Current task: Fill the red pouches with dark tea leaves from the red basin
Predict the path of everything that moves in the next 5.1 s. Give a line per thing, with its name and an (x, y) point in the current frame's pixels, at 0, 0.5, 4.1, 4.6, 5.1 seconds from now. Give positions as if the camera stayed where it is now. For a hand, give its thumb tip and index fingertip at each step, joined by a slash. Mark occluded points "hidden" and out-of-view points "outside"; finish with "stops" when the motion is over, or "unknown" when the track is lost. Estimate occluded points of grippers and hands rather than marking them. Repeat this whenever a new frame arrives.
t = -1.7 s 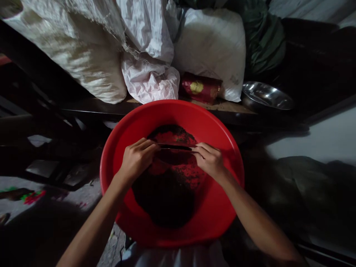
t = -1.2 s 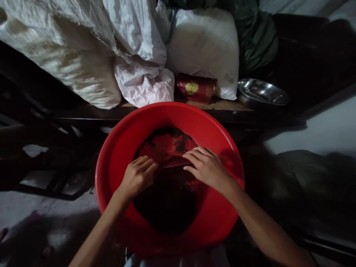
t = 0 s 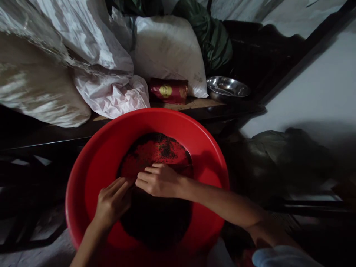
red pouch with gold label: (137, 185) (154, 177) hidden hidden hidden
red pouch with gold label: (169, 91) (169, 91) hidden (159, 140) (157, 193)
left hand: (128, 183)/(136, 184) (114, 180)/(119, 180) (95, 211)/(103, 204) (124, 178)/(124, 169) (128, 191)/(138, 178)
right hand: (140, 183)/(143, 185) (200, 152)/(202, 157) unknown

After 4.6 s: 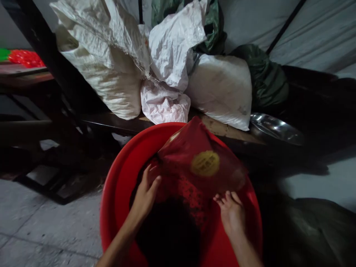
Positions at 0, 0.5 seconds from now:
red pouch with gold label: (201, 158) (188, 202)
left hand: (154, 178)/(155, 169) (156, 192)/(167, 184)
right hand: (223, 190)/(227, 195) (210, 198)/(216, 182)

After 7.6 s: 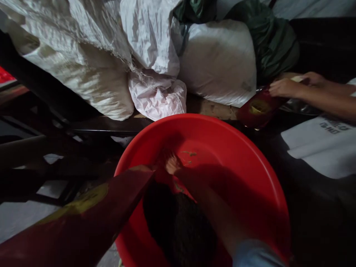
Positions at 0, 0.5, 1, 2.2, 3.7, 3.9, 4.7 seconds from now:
red pouch with gold label: hidden hidden hidden (158, 178) (153, 193) (153, 192) hidden
right hand: (161, 162)/(160, 154) (155, 208)/(150, 193) (187, 225)/(178, 204) (184, 164)/(184, 155) (197, 172)/(194, 168) (199, 173)/(197, 165) (178, 198)/(179, 184)

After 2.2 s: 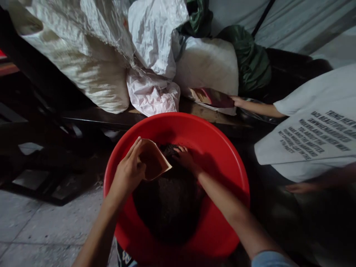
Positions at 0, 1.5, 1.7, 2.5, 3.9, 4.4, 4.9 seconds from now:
red pouch with gold label: (151, 161) (145, 173) (146, 173) hidden (161, 151) (192, 156) (188, 163)
left hand: (140, 164)/(143, 138) (130, 173)/(135, 147) (131, 173)/(136, 147) unknown
right hand: (173, 157)/(173, 150) (184, 162)/(181, 160) (186, 164)/(184, 158) (166, 188)/(168, 175) (185, 139)/(184, 130) (214, 154)/(218, 157) (208, 149)/(210, 150)

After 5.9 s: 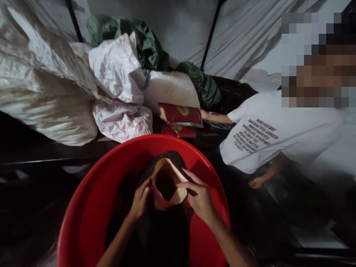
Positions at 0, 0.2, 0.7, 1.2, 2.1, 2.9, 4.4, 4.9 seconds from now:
red pouch with gold label: (168, 185) (167, 192) (135, 187) (113, 187) (135, 175) (123, 178) (128, 171) (129, 170)
left hand: (149, 185)/(154, 180) (146, 181)/(150, 177) (108, 182)/(111, 178) (103, 202)/(96, 178) (140, 150)/(136, 139) (106, 190)/(105, 179) (124, 190)/(122, 184) (125, 191)/(124, 186)
right hand: (186, 190)/(176, 188) (186, 198)/(174, 196) (183, 171)/(182, 158) (153, 186)/(152, 173) (145, 143)/(146, 139) (168, 174)/(168, 170) unknown

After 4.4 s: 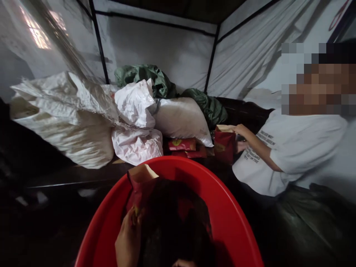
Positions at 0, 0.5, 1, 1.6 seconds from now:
red pouch with gold label: (141, 193) (142, 191) (155, 205) (157, 206)
left hand: (138, 215)/(135, 207) (138, 216)/(136, 210) (160, 204)/(163, 199) (146, 226)/(147, 216)

